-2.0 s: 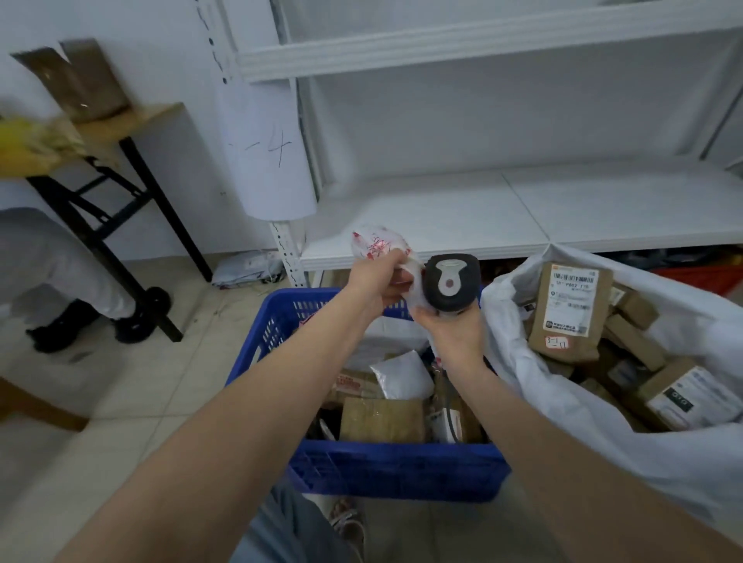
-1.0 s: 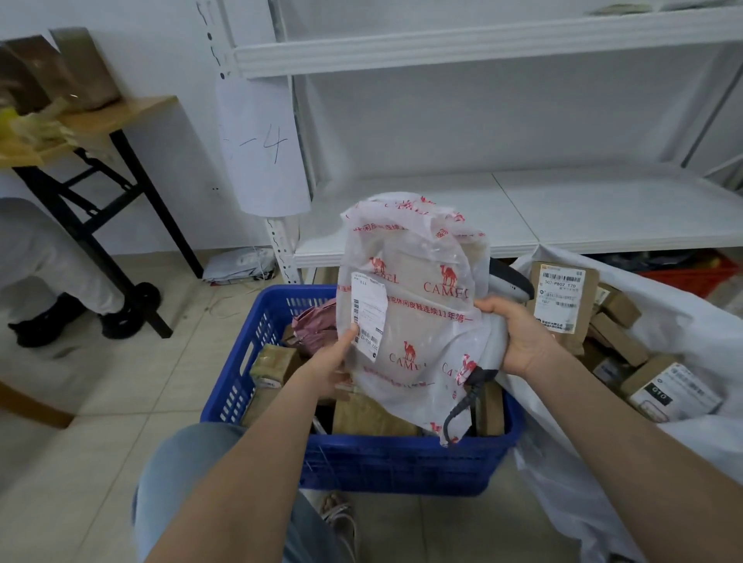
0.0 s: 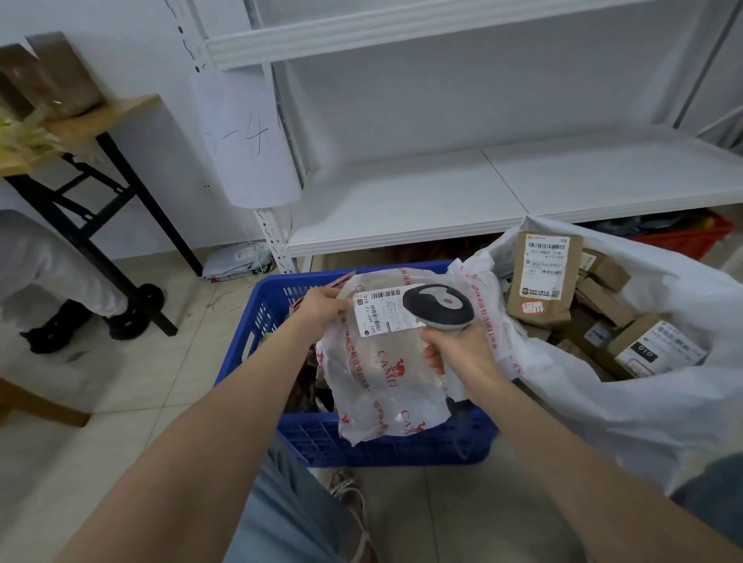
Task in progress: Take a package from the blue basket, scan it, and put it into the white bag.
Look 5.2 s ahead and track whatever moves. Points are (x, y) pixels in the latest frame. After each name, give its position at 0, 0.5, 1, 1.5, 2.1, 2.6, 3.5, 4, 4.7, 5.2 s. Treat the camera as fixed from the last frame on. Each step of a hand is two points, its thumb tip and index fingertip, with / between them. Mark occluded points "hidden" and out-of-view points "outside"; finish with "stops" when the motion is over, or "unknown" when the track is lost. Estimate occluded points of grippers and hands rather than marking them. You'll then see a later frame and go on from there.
handheld barcode scanner: (440, 313) (445, 340) (441, 341) (440, 338) (445, 338) (484, 291) outside outside outside outside
white plastic mailer with red CAMEL print: (395, 354) (411, 365) (410, 365) (413, 367) (417, 364) (463, 306) outside outside outside outside
left hand: (354, 304)/(351, 299) (363, 307)/(354, 303) (361, 306)/(352, 301) (364, 299)/(354, 298) (362, 303)/(356, 302) (369, 246)/(365, 250) (600, 267)/(565, 220) (582, 227)/(576, 214) (659, 254)/(676, 224) (670, 296)/(708, 288)
right hand: (421, 335)/(424, 340) (425, 367)/(426, 377) (420, 367)/(421, 375) (418, 361)/(420, 366) (424, 365)/(425, 373) (456, 318)/(459, 320) outside outside outside outside

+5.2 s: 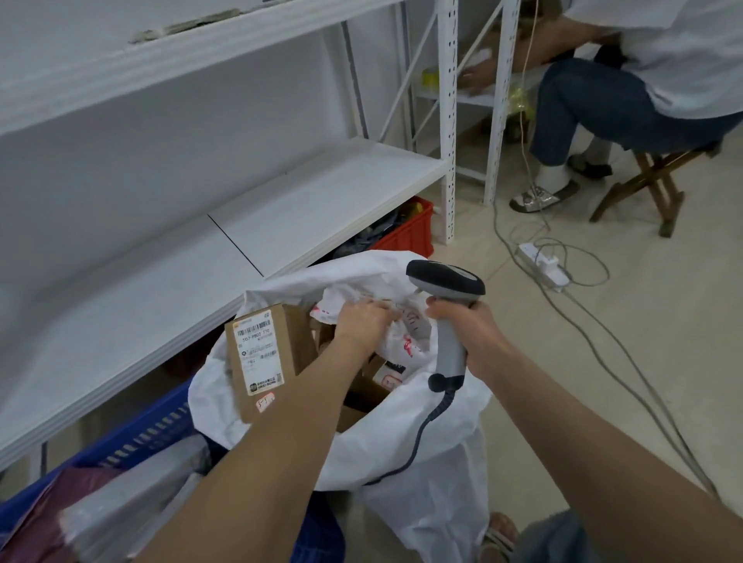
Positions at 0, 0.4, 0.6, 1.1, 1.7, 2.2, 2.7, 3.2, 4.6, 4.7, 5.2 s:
handheld barcode scanner: (447, 300) (440, 312) (439, 314) (415, 339) (410, 307) (383, 333) (384, 328) (394, 358) (410, 374) (407, 373) (413, 316)
white plastic mailer with red CAMEL print: (389, 323) (378, 341) (363, 349) (287, 391) stops
large white woven sack: (371, 424) (371, 424) (371, 424) (357, 450) (352, 418) (353, 444) (367, 466) (381, 492) (362, 433) (362, 434) (357, 411)
flat cardboard box with white label and red sticker: (267, 358) (267, 358) (267, 358) (267, 358) (267, 358) (267, 358) (277, 406) (323, 476) (308, 421) stops
left hand: (378, 334)/(401, 309) (356, 338)/(375, 302) (363, 357)/(378, 328) (251, 429)/(248, 447) (178, 395)/(183, 391) (205, 444)/(171, 428) (287, 366)/(279, 335) (301, 442)/(317, 418) (247, 447)/(249, 460) (266, 456)/(268, 462) (200, 430)/(186, 425)
right hand: (425, 312)/(430, 299) (420, 326)/(430, 315) (420, 329)/(433, 315) (402, 366)/(413, 354) (402, 335)/(410, 325) (377, 369)/(382, 355) (375, 351)/(382, 346) (381, 385)/(390, 376) (399, 410)/(404, 394) (396, 409)/(399, 395) (418, 346)/(420, 346)

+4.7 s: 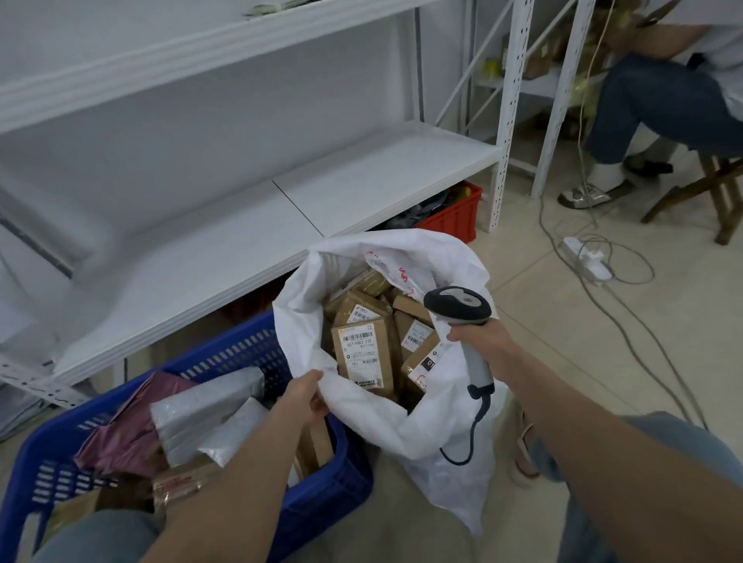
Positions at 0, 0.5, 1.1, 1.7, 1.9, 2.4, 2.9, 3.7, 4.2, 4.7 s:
handheld barcode scanner: (460, 313) (473, 263) (418, 299) (244, 398) (219, 430) (241, 451) (218, 399) (237, 386) (223, 401) (231, 397)
large white woven sack: (395, 389) (392, 368) (397, 373) (439, 349) stops
taped brown box with 010 label: hidden hidden hidden (198, 519) (198, 519) (216, 517) (134, 448) (157, 448) (119, 460) (152, 419)
left hand: (328, 374)/(326, 382) (282, 340)/(269, 338) (284, 396)/(267, 389) (173, 476)/(163, 467) (149, 507)/(146, 513) (173, 488)/(171, 510) (86, 504)/(80, 491) (83, 487)/(92, 450) (33, 470)/(60, 461) (140, 478)/(91, 440)
right hand: (448, 341)/(450, 332) (475, 288)/(476, 290) (411, 320)/(435, 312) (227, 419)/(236, 419) (203, 448)/(217, 452) (213, 466)/(241, 464) (166, 407)/(204, 403) (199, 409)/(227, 397) (186, 416)/(209, 407) (178, 430)/(202, 411)

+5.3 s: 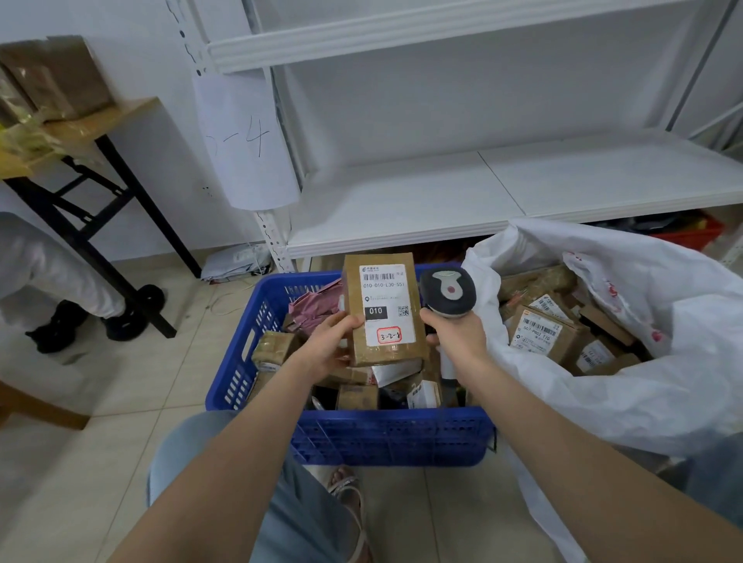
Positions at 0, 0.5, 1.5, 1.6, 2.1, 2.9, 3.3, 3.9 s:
handheld barcode scanner: (448, 298) (433, 335) (592, 257) (609, 258) (584, 263) (567, 267) (572, 264) (573, 268)
large white woven sack: (609, 371) (609, 371) (609, 371) (609, 371) (563, 389) (567, 373) (574, 376) (577, 343)
taped brown box with 010 label: (383, 308) (385, 322) (532, 260) (547, 270) (544, 268) (536, 275) (538, 275) (544, 268)
left hand: (367, 321)/(360, 317) (375, 339)/(353, 322) (523, 241)/(512, 269) (539, 249)/(526, 279) (474, 243)/(463, 266) (485, 218)/(479, 224) (496, 216)/(486, 222) (508, 174)/(505, 165)
right hand: (421, 310)/(427, 313) (407, 351)/(411, 356) (562, 251)/(569, 254) (580, 252)/(586, 258) (560, 261)/(571, 263) (545, 270)/(559, 272) (547, 271)/(559, 272) (552, 276)/(564, 277)

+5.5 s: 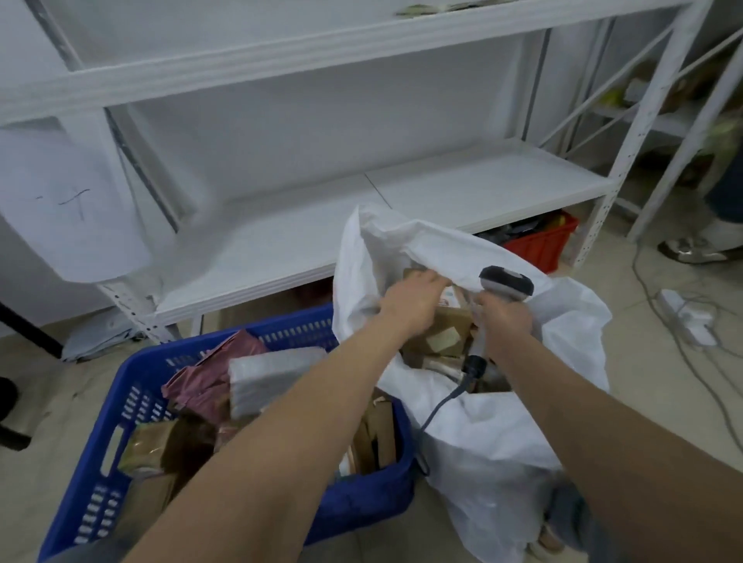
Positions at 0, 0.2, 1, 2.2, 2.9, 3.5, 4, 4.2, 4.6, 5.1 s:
handheld barcode scanner: (499, 294) (497, 302) (409, 316) (311, 377) (315, 373) (346, 386) (323, 454) (324, 451) (330, 446) (449, 349)
taped brown box with 010 label: (441, 319) (428, 297) (404, 298) stops
small white padded mailer: (314, 403) (314, 403) (314, 403) (281, 388) (251, 381) (275, 383) (263, 370) (265, 366) (272, 359) (393, 324)
left hand: (428, 300)/(446, 277) (445, 318)/(456, 298) (323, 325)/(330, 302) (266, 391)/(265, 392) (252, 432)/(253, 421) (248, 415)/(252, 412) (244, 406)/(245, 400) (247, 404)/(248, 397) (252, 400)/(256, 392) (375, 340)/(378, 338)
right hand: (477, 294)/(479, 302) (482, 299)/(482, 308) (386, 323)/(389, 331) (294, 384)/(293, 390) (271, 399)/(294, 388) (320, 417)/(326, 412) (302, 489)/(304, 502) (305, 487)/(310, 508) (313, 483)/(314, 502) (420, 362)/(423, 363)

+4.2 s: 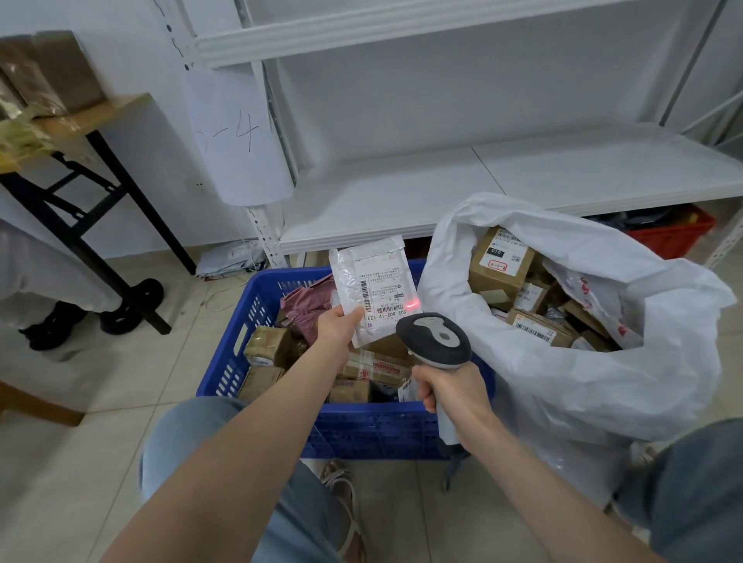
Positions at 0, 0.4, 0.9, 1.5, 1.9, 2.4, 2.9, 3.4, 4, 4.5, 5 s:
handheld barcode scanner: (435, 347) (442, 344) (560, 290) (514, 295) (393, 318) (390, 328) (402, 307) (429, 288) (442, 288) (445, 297) (428, 320)
small white padded mailer: (375, 289) (382, 285) (492, 278) (568, 318) stops
long taped cardboard box: (375, 368) (375, 368) (375, 368) (375, 368) (375, 368) (353, 356) (338, 315) (374, 290) (387, 309) (376, 307) (374, 327)
left hand: (362, 311)/(362, 308) (367, 308)/(369, 305) (480, 281)/(482, 279) (433, 281)/(436, 279) (341, 348)/(333, 341) (330, 358)/(336, 335) (311, 304)/(308, 309) (345, 342)/(357, 316) (367, 307)/(373, 322) (365, 310)/(358, 309) (371, 339)/(348, 316)
right hand: (414, 372)/(420, 384) (422, 370)/(424, 381) (530, 297)/(530, 300) (491, 305)/(492, 308) (377, 329)/(379, 335) (377, 335)/(376, 339) (384, 318)/(384, 321) (388, 295)/(401, 296) (411, 293)/(426, 293) (415, 307)/(419, 309) (402, 347)/(406, 361)

